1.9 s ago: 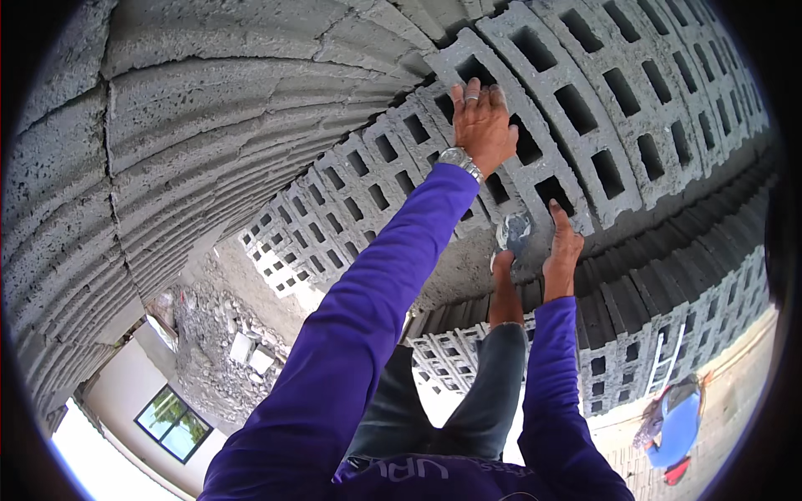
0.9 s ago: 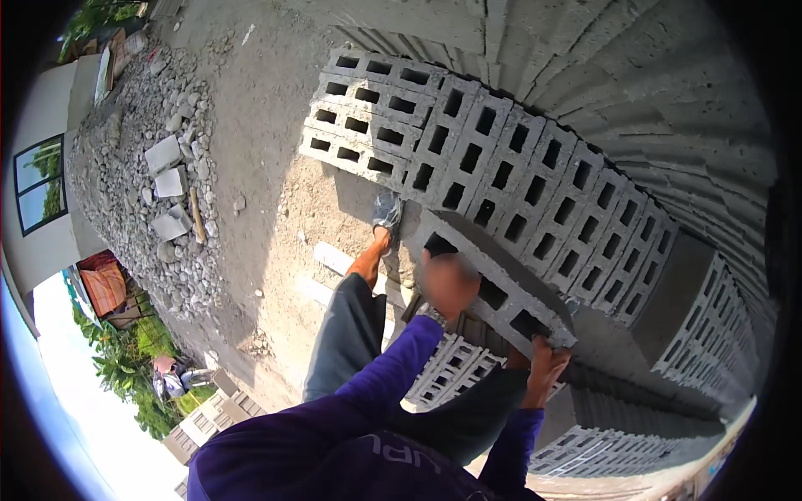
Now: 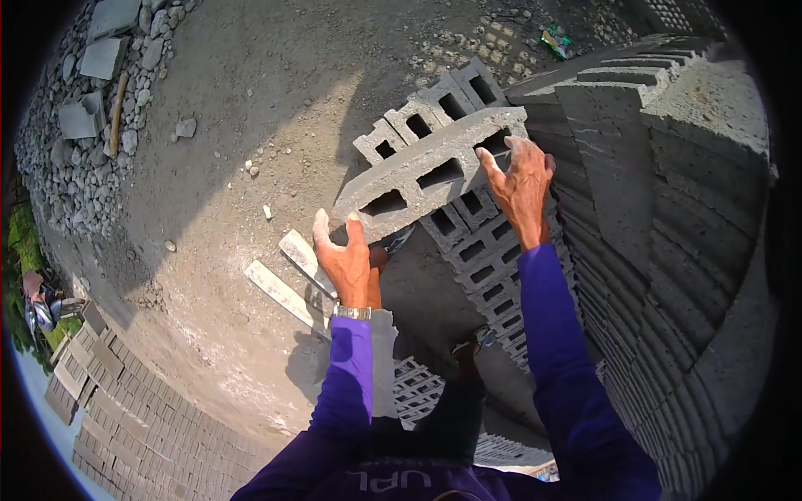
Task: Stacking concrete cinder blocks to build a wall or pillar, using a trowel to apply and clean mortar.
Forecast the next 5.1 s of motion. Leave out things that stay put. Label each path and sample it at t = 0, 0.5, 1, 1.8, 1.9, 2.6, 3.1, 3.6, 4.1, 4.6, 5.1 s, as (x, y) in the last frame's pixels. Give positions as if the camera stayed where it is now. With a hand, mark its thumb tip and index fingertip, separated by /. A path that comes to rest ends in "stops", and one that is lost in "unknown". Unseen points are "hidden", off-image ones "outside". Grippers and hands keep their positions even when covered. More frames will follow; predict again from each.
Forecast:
gray three-hole cinder block: (432, 172) (440, 157) (446, 107) (450, 116) (446, 112) stops
gray three-hole cinder block: (569, 376) (569, 376) (569, 376) (569, 376) (569, 376) (569, 376) (568, 373) (550, 382) (477, 333) (440, 182) (441, 175)
left hand: (351, 218)/(324, 214) (383, 207)/(380, 216) (391, 164)/(381, 186) (394, 151)/(385, 181) (380, 153)/(369, 185) (525, 334)/(522, 328) (572, 377)/(586, 368) (553, 379)/(560, 368) (450, 331)/(429, 331) (424, 199)/(403, 212) (387, 223)/(379, 235)
right hand: (486, 153)/(511, 141) (469, 158)/(486, 149) (474, 109)/(492, 101) (470, 103)/(493, 84) (486, 122)/(503, 105) (525, 401)/(514, 398) (535, 391)/(538, 386) (525, 410)/(518, 412) (511, 343)/(517, 341) (510, 147)/(523, 139) (459, 172)/(477, 157)

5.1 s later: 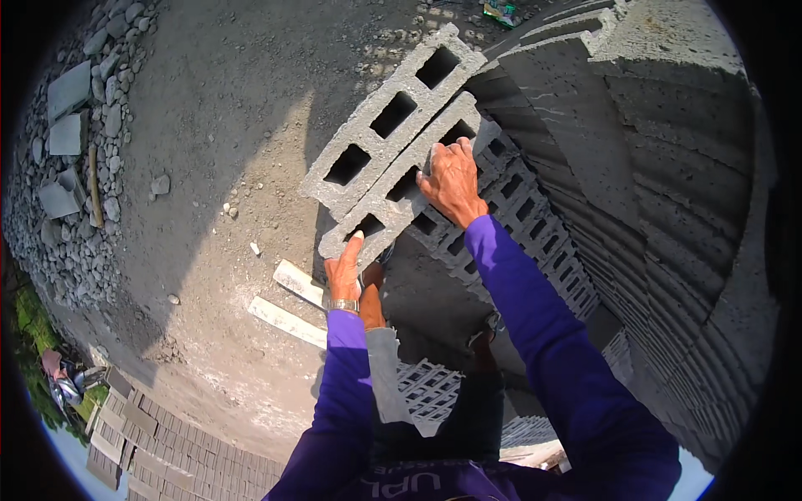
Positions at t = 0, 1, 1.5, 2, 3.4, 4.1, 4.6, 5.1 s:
gray three-hole cinder block: (403, 183) (436, 150) stops
gray three-hole cinder block: (594, 349) (594, 349) (594, 349) (594, 349) (450, 250) (434, 216) (461, 192) (472, 174)
left hand: (363, 241)/(360, 253) (362, 247)/(358, 244) (515, 310)/(509, 307) (602, 356)/(610, 347) (427, 270)/(415, 283) (391, 274)/(385, 274) (413, 249)/(411, 259) (399, 278)/(392, 276)
right hand: (420, 176)/(435, 156) (486, 188)/(495, 174) (530, 376)/(517, 377) (574, 376)/(559, 371) (511, 232)/(523, 225) (453, 211)/(470, 189) (476, 182)/(486, 172) (491, 226)/(501, 210)

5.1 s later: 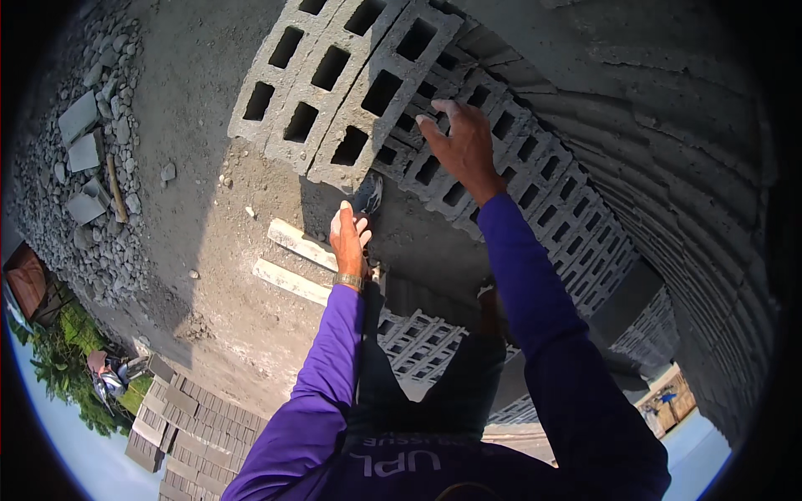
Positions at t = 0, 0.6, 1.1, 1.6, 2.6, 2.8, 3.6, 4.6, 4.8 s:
gray three-hole cinder block: (634, 309) (634, 309) (633, 309) (622, 302) (430, 194) (412, 160) (429, 153) (417, 106) (417, 106)
left hand: (353, 206)/(357, 209) (603, 289)/(597, 276) (643, 321)/(651, 309) (632, 302)/(634, 295) (413, 216)/(399, 238) (403, 179)/(393, 204) (390, 216)/(396, 217) (406, 193)/(389, 167) (449, 148)/(439, 116)
right hand: (428, 127)/(445, 110) (590, 356)/(572, 349) (614, 339)/(601, 336) (599, 334)/(588, 337) (497, 155)/(509, 146) (468, 104)/(479, 94) (441, 136)/(451, 119) (477, 284)/(483, 277) (495, 303)/(497, 298)

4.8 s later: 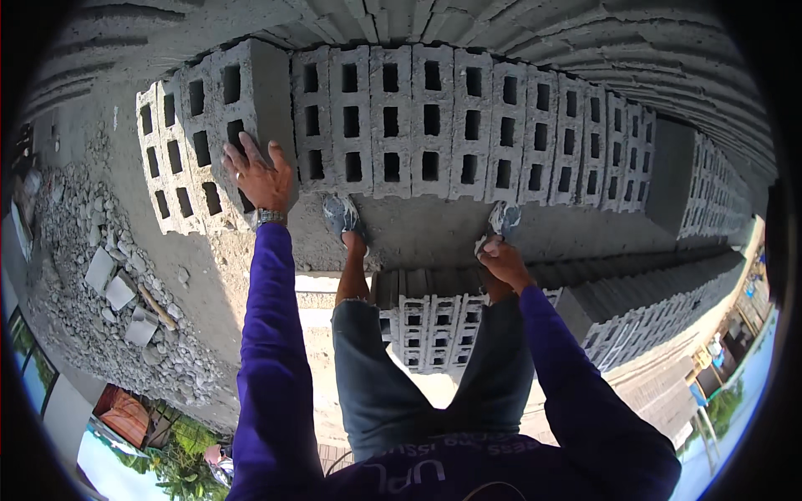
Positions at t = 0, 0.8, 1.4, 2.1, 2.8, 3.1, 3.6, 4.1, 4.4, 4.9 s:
gray three-hole cinder block: (595, 145) (595, 145) (576, 137) (594, 149) (597, 154) (607, 152) stops
left hand: (277, 147)/(249, 134) (476, 262)/(465, 247) (482, 268)/(476, 251) (488, 252)/(481, 237) (496, 272)/(487, 264) (492, 268)/(481, 260) (489, 265)/(480, 257) (492, 262)/(480, 256) (501, 265)/(490, 259) (521, 256)/(511, 250)
right hand: (481, 255)/(487, 248) (557, 223)/(549, 226) (574, 192)/(568, 195) (572, 194)/(568, 201) (574, 198)/(565, 214) (607, 208)/(597, 205) (584, 197)/(578, 196) (627, 204)/(611, 207) (607, 199)/(602, 199) (607, 199)/(594, 208)

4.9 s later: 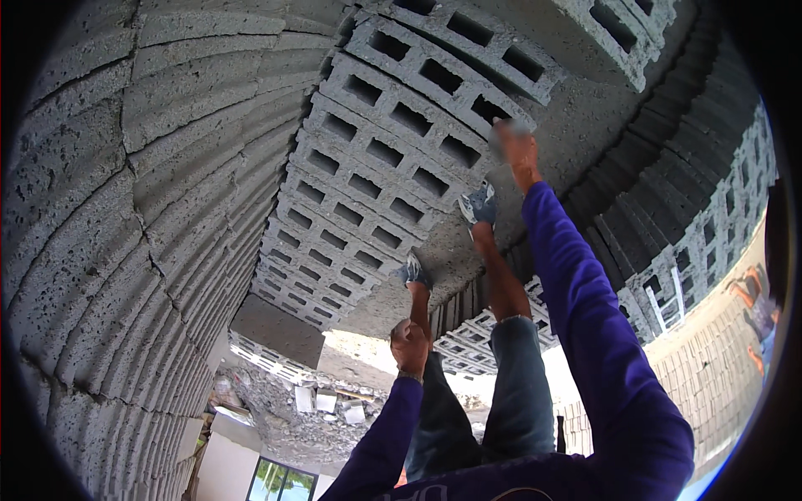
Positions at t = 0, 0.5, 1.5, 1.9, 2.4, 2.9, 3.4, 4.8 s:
gray three-hole cinder block: hidden hidden hidden hidden outside outside (523, 107) (319, 322)
gray three-hole cinder block: (470, 29) (456, 26) (467, 27) (467, 33) outside stops
left hand: (412, 323)/(408, 318) (392, 9)/outside (432, 320)/(426, 307) (422, 320)/(416, 307) (427, 288)/(420, 274) outside (503, 106)/(467, 109) (348, 356)/(364, 351)
right hand: (496, 129)/(507, 143) (508, 238)/(506, 233) (525, 73)/(536, 89) (523, 84)/(533, 99) (596, 146)/(583, 153) (601, 45)/(603, 72) (626, 166)/(636, 185) (303, 335)/(287, 327)

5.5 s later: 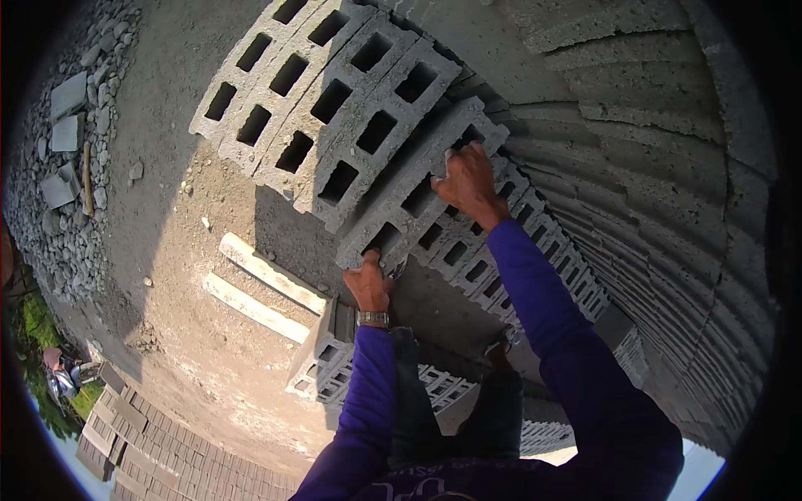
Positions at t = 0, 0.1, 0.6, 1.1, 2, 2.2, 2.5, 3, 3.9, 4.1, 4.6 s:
gray three-hole cinder block: (422, 190) (416, 177) (407, 160) stops
gray three-hole cinder block: (605, 352) (605, 352) (605, 352) (605, 352) (601, 346) (585, 361) (542, 372) (465, 275) (456, 250) (454, 229) (454, 197)
left hand: (375, 253)/(375, 266) (373, 237)/(375, 251) (352, 242)/(357, 246) (517, 315)/(512, 311) (607, 338)/(609, 331) (586, 353)/(589, 345) (531, 362)/(519, 357) (450, 285)/(430, 301) (411, 297)/(405, 294) (410, 286)/(405, 292) (409, 249)/(405, 266)
right hand: (434, 179)/(448, 170) (429, 163)/(444, 153) (452, 200)/(463, 180) (554, 379)/(541, 379) (577, 368)/(565, 369) (561, 388)/(552, 392) (546, 392)/(543, 396) (519, 251)/(528, 242) (470, 240)/(482, 230) (467, 218)/(478, 209) (467, 179)/(480, 162)

